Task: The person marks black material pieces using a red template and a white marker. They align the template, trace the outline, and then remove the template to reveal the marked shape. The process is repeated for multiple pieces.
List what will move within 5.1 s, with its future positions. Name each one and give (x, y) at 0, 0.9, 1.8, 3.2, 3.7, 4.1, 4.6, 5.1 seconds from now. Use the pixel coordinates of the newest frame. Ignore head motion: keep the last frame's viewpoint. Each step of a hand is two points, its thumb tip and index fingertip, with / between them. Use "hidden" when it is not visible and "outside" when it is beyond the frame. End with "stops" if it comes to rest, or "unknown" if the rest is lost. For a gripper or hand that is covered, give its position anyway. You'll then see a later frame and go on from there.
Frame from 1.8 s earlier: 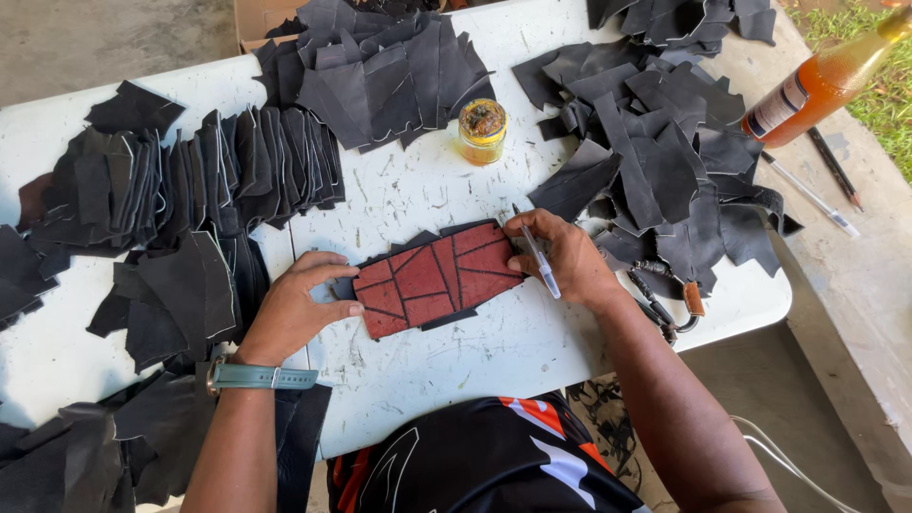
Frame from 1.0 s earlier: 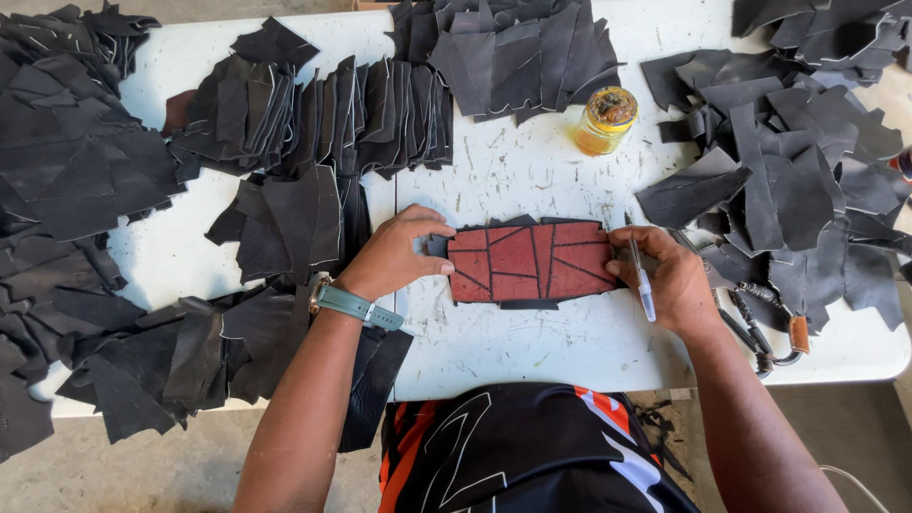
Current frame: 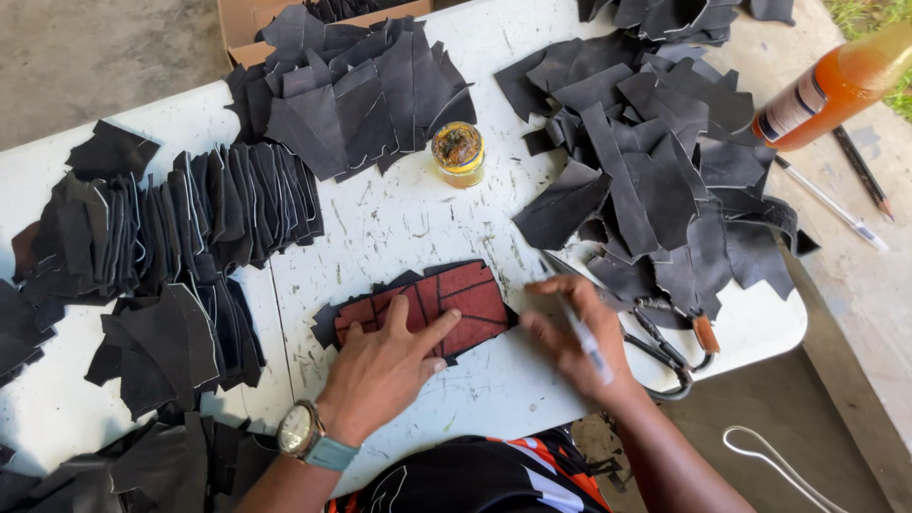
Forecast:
white marker pen: (580, 331) (542, 342) (520, 332) (589, 309) (586, 305) (627, 279) (354, 280) (311, 313)
left hand: (440, 366)/(449, 309) (440, 362)/(467, 319) (370, 342)/(386, 306) (414, 339)/(418, 313) (442, 329)/(469, 284) (457, 332)/(472, 282) (473, 356)/(473, 349) (468, 342)/(468, 295)
right hand: (526, 321)/(544, 294) (518, 321)/(508, 296) (493, 339)/(491, 307) (563, 277)/(552, 259) (562, 276)/(554, 254) (576, 265)/(562, 240) (351, 321)/(351, 299) (321, 345)/(319, 333)

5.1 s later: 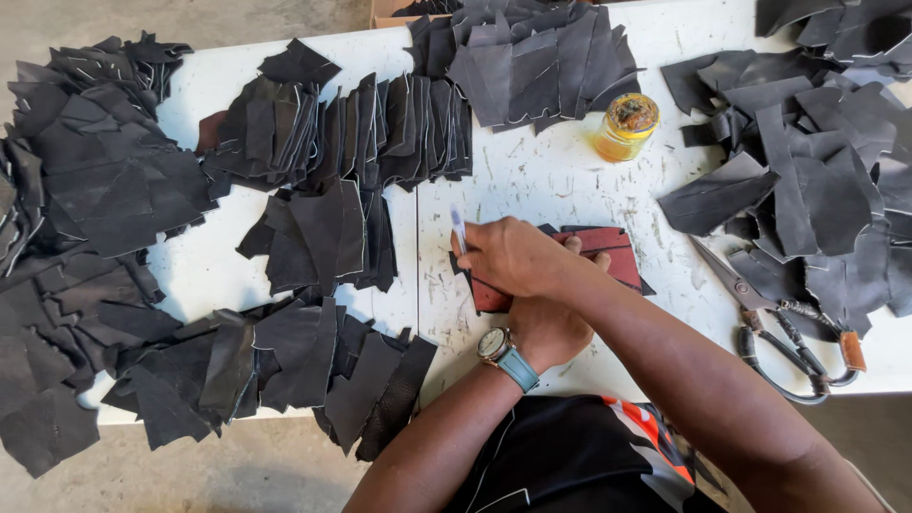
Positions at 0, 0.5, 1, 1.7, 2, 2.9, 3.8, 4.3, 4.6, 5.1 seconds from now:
white marker pen: (460, 239) (468, 215) (465, 243) (476, 216) (480, 213) (476, 214) (548, 190) (650, 180) (531, 200) (474, 210)
left hand: (594, 295)/(602, 251) (584, 300)/(601, 255) (590, 298)/(602, 254) (600, 310)/(576, 322) (603, 310)/(584, 305) (594, 306)/(598, 259) (604, 306)/(596, 258) (604, 303)/(592, 257) (606, 304)/(599, 266) (602, 302)/(574, 311)
right hand: (464, 269)/(462, 260) (468, 238)/(469, 232) (467, 274)/(468, 259) (474, 239)/(476, 234) (478, 237)/(478, 232) (475, 240)/(478, 232) (535, 221)/(538, 215) (622, 209)/(622, 205) (534, 224)/(536, 214) (471, 235)/(472, 224)

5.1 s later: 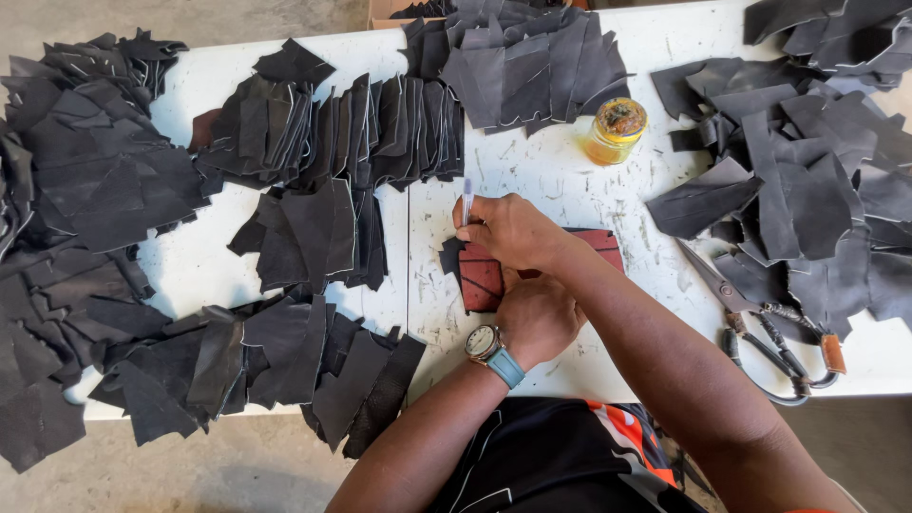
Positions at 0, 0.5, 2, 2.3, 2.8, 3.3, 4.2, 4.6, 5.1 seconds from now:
white marker pen: (466, 208) (471, 208) (537, 187) (563, 186) (619, 173) (630, 175) (651, 197) (655, 196) (646, 185)
left hand: (594, 301)/(566, 310) (587, 301)/(563, 310) (596, 303)/(588, 259) (596, 302)/(587, 257) (599, 294)/(599, 246) (600, 287)/(596, 245) (616, 285)/(610, 240) stops
right hand: (463, 234)/(464, 222) (465, 237)/(467, 226) (517, 220)/(520, 215) (545, 220)/(549, 214) (592, 208)/(591, 203) (609, 206)/(609, 204) (631, 221)/(636, 214) (629, 216)/(635, 208) (629, 213)/(637, 203)

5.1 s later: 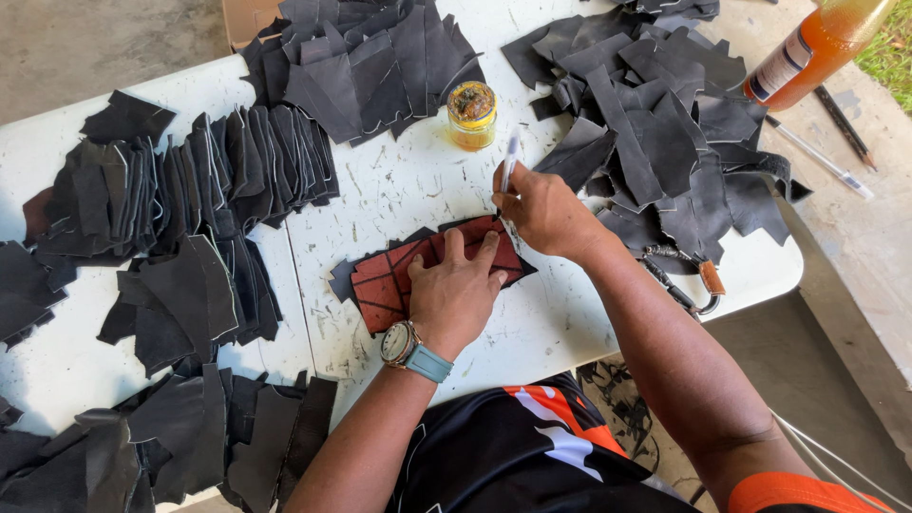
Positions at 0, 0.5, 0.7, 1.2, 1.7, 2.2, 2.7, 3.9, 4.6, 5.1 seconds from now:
white marker pen: (507, 171) (520, 171) (509, 170) (563, 205) (554, 222) (548, 231) (557, 228) (524, 261) (528, 247) (494, 276)
left hand: (504, 276)/(490, 233) (502, 276)/(490, 232) (505, 275)/(491, 232) (503, 272)/(493, 230) (505, 274)/(494, 232) (502, 276)/(493, 237) (499, 274)/(489, 234) (465, 280)/(494, 246) (450, 296)/(464, 256) (446, 307)/(479, 260)
right hand: (499, 202)/(504, 190) (501, 197)/(506, 187) (500, 202)/(504, 193) (532, 231)/(541, 223) (530, 254)/(532, 243) (526, 260)/(526, 246) (532, 258)/(539, 248) (491, 289)/(496, 277) (512, 278)/(512, 263) (472, 302)/(475, 293)

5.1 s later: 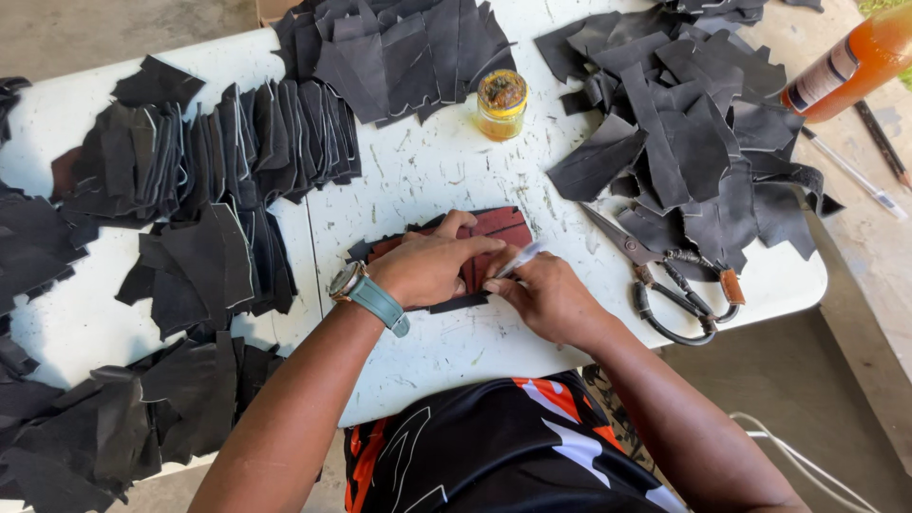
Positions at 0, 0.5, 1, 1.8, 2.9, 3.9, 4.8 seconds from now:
white marker pen: (516, 262) (509, 264) (484, 279) (505, 260) (457, 286) (418, 303) (444, 288)
left hand: (461, 290)/(498, 246) (459, 286)/(487, 243) (425, 273)/(489, 252) (427, 275)/(475, 255) (422, 303)/(467, 257) (390, 302)/(463, 255) (389, 303)/(460, 256)
right hand: (491, 286)/(495, 278) (486, 290)/(491, 277) (465, 300)/(465, 291) (480, 290)/(480, 273) (426, 307)/(428, 297) (396, 319)/(396, 308) (423, 308)/(426, 299)

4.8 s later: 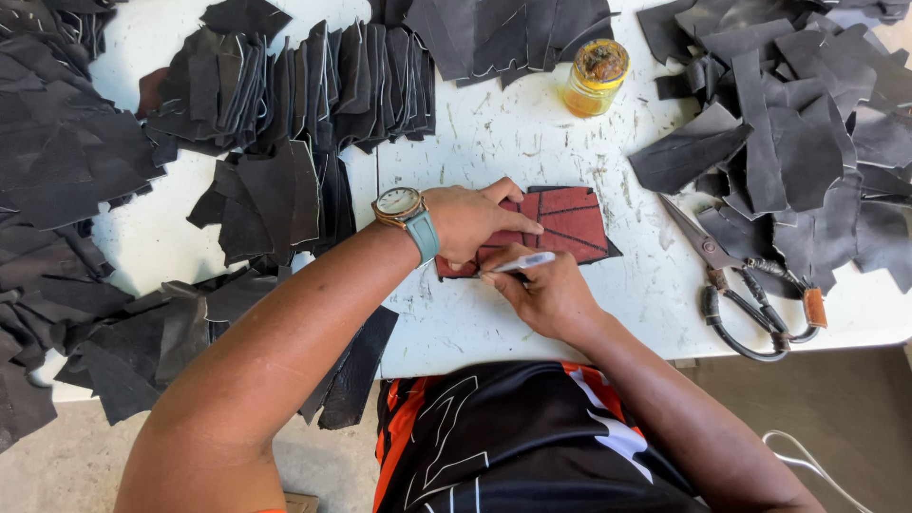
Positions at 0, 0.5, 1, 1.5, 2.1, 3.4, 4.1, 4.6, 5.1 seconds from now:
white marker pen: (517, 265) (506, 268) (496, 274) (563, 254) (644, 225) (432, 195) (425, 192) (443, 165) (523, 133)
left hand: (458, 272)/(537, 235) (458, 269)/(539, 234) (465, 273)/(537, 235) (450, 262)/(541, 238) (486, 242)/(558, 249) (581, 292)/(549, 255) (581, 292)/(548, 253) (585, 291)/(561, 232) (579, 262)/(570, 221)
right hand: (494, 281)/(497, 273) (481, 283)/(485, 274) (473, 288)/(474, 278) (519, 272)/(524, 262) (613, 254)/(617, 245) (429, 231)/(427, 218) (431, 228)/(428, 216) (441, 193)/(439, 184) (512, 173)/(514, 171)

